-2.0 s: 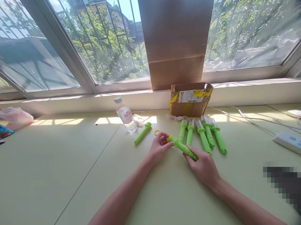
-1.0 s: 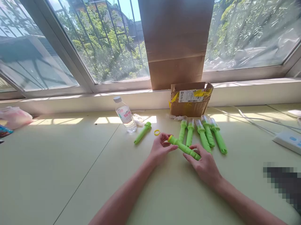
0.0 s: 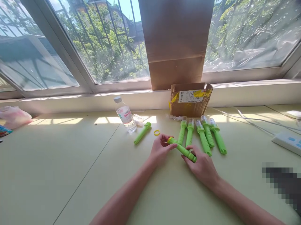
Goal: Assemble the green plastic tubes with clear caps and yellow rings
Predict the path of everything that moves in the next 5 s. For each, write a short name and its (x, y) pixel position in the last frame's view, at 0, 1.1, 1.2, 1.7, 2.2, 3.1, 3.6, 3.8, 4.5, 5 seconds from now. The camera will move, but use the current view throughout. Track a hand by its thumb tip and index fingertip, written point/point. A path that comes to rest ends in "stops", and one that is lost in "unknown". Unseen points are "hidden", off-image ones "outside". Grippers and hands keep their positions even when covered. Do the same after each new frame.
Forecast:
left hand: (178, 145)/(169, 141) (179, 147)/(171, 141) stops
right hand: (184, 157)/(186, 151) (185, 152)/(186, 154) (185, 153)/(186, 154) (187, 153)/(186, 149) (187, 151)/(186, 151) (184, 156)/(185, 149) (185, 154)/(183, 151) stops

